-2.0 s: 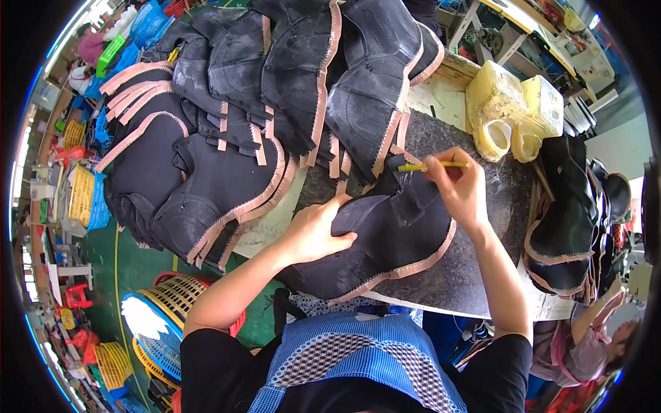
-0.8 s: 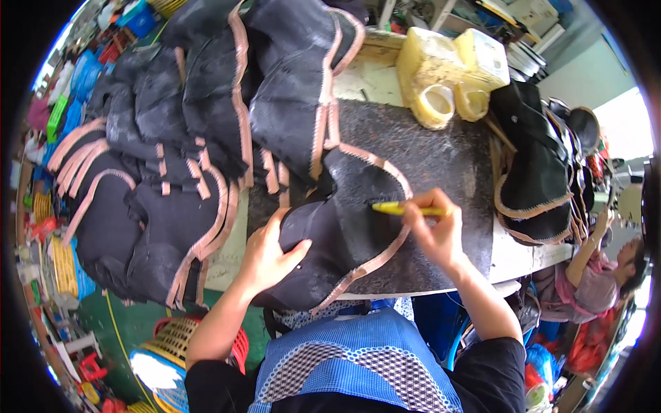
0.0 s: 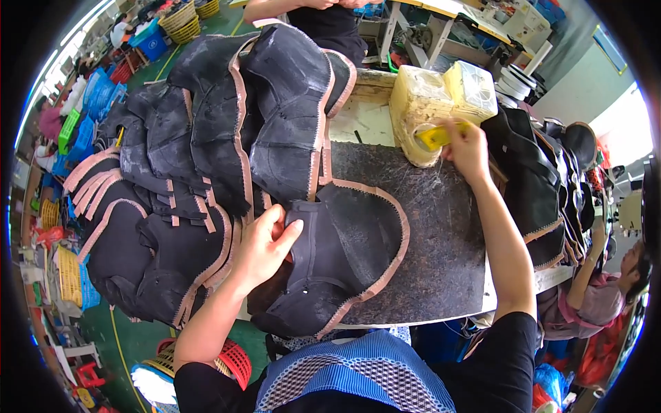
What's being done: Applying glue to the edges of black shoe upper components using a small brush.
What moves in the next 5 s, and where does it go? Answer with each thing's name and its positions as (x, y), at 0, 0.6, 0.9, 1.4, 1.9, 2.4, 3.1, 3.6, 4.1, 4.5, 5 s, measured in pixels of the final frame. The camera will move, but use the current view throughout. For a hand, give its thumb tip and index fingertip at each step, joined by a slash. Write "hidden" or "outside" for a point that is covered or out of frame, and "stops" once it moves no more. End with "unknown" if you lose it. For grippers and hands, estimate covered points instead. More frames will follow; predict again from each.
yellow glue brush: (440, 135) (355, 228) (334, 220) (324, 206) (321, 230) (348, 237) (433, 200) (462, 133) (328, 250) (330, 275) (318, 292)
black shoe upper with pink trim: (333, 253) (334, 263) (337, 264) (339, 267) (340, 269) (333, 268) (333, 226) (331, 234) (331, 231) (331, 239) (335, 234)
left hand: (298, 227)/(290, 229) (295, 231)/(302, 231) (293, 227)/(303, 215) (300, 236)/(301, 213) (290, 219)/(297, 207) (292, 220)/(301, 207) (292, 183)/(301, 168) (283, 292)/(271, 276) (285, 297)/(280, 301) (283, 297)/(283, 299) (279, 295)/(284, 298)
right hand: (445, 122)/(441, 127) (361, 218)/(358, 223) (344, 209)/(344, 217) (336, 182)/(327, 188) (327, 233)/(320, 230) (351, 236)/(357, 233) (452, 187)/(447, 194) (471, 123)/(463, 126) (331, 240)/(326, 244) (323, 271)/(334, 265) (325, 294)/(324, 283)

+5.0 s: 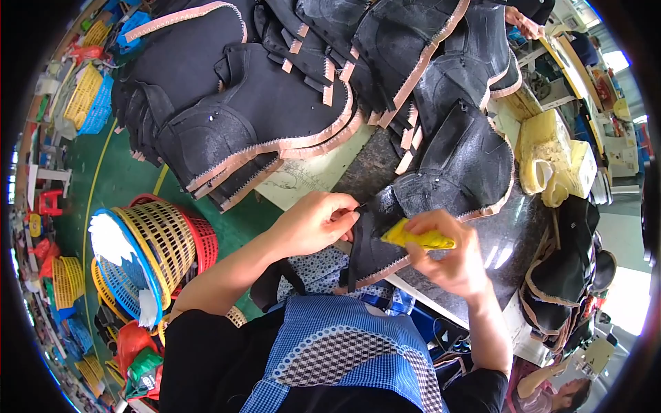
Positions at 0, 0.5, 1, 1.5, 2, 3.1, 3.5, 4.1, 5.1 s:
yellow glue brush: (415, 237) (410, 225) (510, 251) (522, 283) (514, 255) (518, 226) (521, 222) (522, 222) (516, 220)
black shoe upper with pink trim: (434, 192) (435, 193) (423, 178) (607, 61) (477, 78) stops
left hand: (355, 217)/(353, 222) (354, 239)/(357, 231) (379, 151)/(396, 149) unknown
right hand: (423, 244)/(429, 232) (431, 216)/(421, 210) (529, 258)/(524, 247) (533, 294)/(533, 282) (531, 260)/(526, 253) (532, 226)/(527, 223) (534, 223)/(532, 219) (534, 222)/(530, 220) (530, 218)/(524, 215)

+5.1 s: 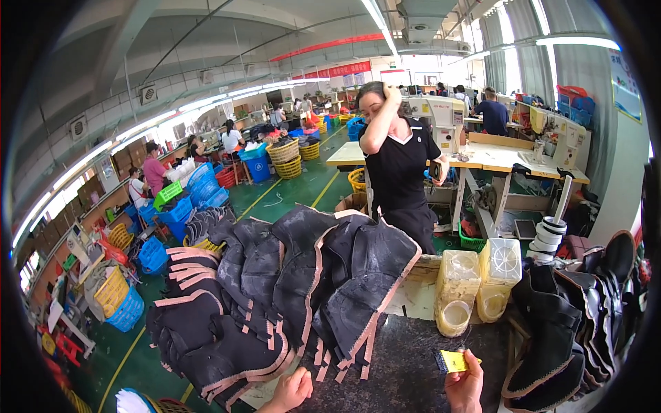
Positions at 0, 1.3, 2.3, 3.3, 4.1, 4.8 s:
yellow glue brush: (454, 361) (483, 349) (460, 367) (476, 346) (462, 357) (477, 354)
black shoe upper with pink trim: (232, 353) (232, 353) (247, 364) (241, 323) (201, 284) (245, 321)
black shoe upper with pink trim: hidden hidden hidden (281, 324) (215, 380) (234, 350)
left hand: (310, 376)/(307, 382) (321, 391)/(315, 389) (229, 370)/(217, 357) (228, 334)/(208, 314) (176, 316)/(175, 295) (205, 330)/(212, 294)
right hand: (470, 350)/(461, 352) (485, 344)/(475, 339) (477, 354)/(472, 355) (489, 342)/(482, 337) (479, 348)/(474, 347) (492, 346)/(485, 346)

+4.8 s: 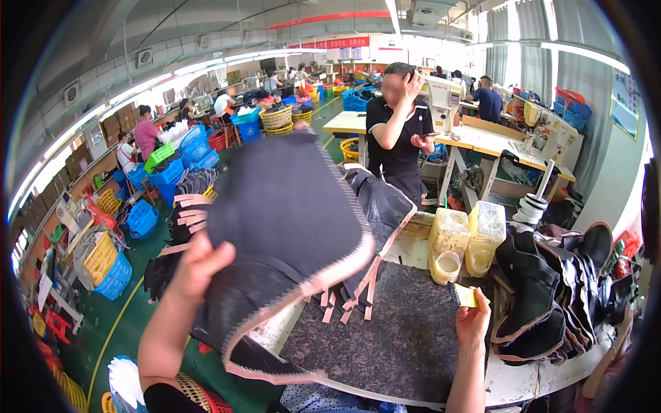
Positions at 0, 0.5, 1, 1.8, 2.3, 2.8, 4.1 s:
yellow glue brush: (467, 296) (475, 286) (470, 256) (384, 283) (404, 323) (421, 304) (383, 282)
black shoe upper with pink trim: (279, 237) (351, 316) (350, 320) (362, 337) (360, 337) (358, 338) (372, 336)
black shoe upper with pink trim: (242, 291) (251, 274) stops
left hand: (236, 251)/(242, 219) (333, 312)/(331, 289) (389, 372)/(407, 345) (353, 299)/(344, 298) (354, 299)/(348, 297) (358, 299)/(350, 297) (340, 313)/(335, 315)
right hand: (479, 290)/(473, 290) (488, 280)/(480, 276) (479, 244)/(478, 246) (381, 284)/(389, 289) (400, 313)/(407, 315) (422, 296)/(425, 300) (385, 283)/(389, 292)

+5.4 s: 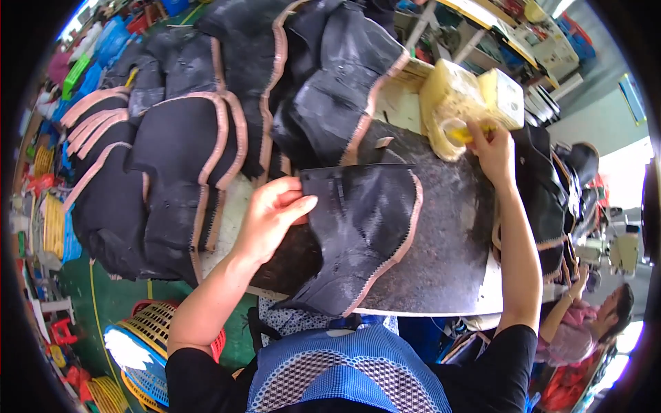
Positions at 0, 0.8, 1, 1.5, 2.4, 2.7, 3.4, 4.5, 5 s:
yellow glue brush: (465, 133) (406, 152) (385, 175) (407, 183) (468, 139) (449, 167) (355, 230) (357, 234) (443, 300)
black shoe upper with pink trim: (356, 227) (362, 224) (356, 231) (346, 189) (349, 193) (358, 203) (352, 199) (352, 199) (377, 180)
left hand: (312, 200)/(312, 187) (334, 174)/(336, 150) (333, 167)/(339, 143) (309, 111)/(311, 90) (294, 252)/(284, 239) (296, 263)/(292, 266) (298, 261)/(292, 264) (296, 264)/(299, 259) (395, 254)/(392, 242)
right hand: (476, 125)/(482, 132) (425, 137)/(406, 137) (409, 148)/(396, 149) (424, 168)/(409, 170) (478, 125)/(474, 129) (462, 149)/(448, 157) (348, 224)/(363, 221) (371, 211)/(360, 217) (404, 291)/(425, 282)

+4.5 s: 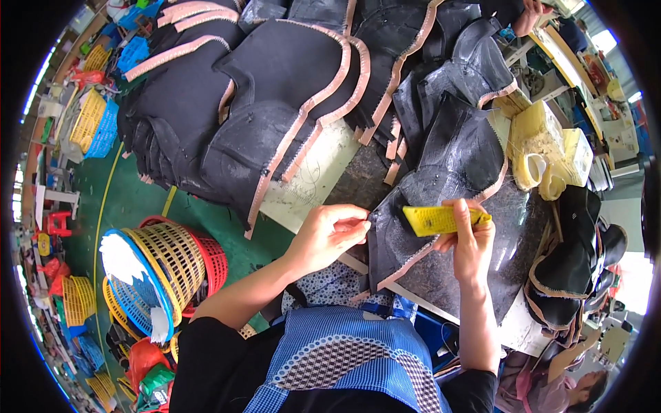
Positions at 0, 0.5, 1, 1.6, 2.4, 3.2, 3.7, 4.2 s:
yellow glue brush: (438, 219) (498, 303) (553, 266) (486, 269) (432, 246) stops
black shoe upper with pink trim: (439, 186) (474, 177) (490, 180) (453, 194) stops
left hand: (368, 228)/(370, 224) (480, 245)/(477, 234) (495, 209)/(497, 202) (392, 180)/(400, 208) (389, 206)/(384, 202) (383, 199)/(379, 193) (355, 175)/(356, 172) (389, 206)/(384, 202)
right hand: (461, 201)/(445, 204) (469, 284)/(489, 281) (535, 249)/(535, 254) (468, 277)/(481, 269) (430, 257)/(443, 247) stops

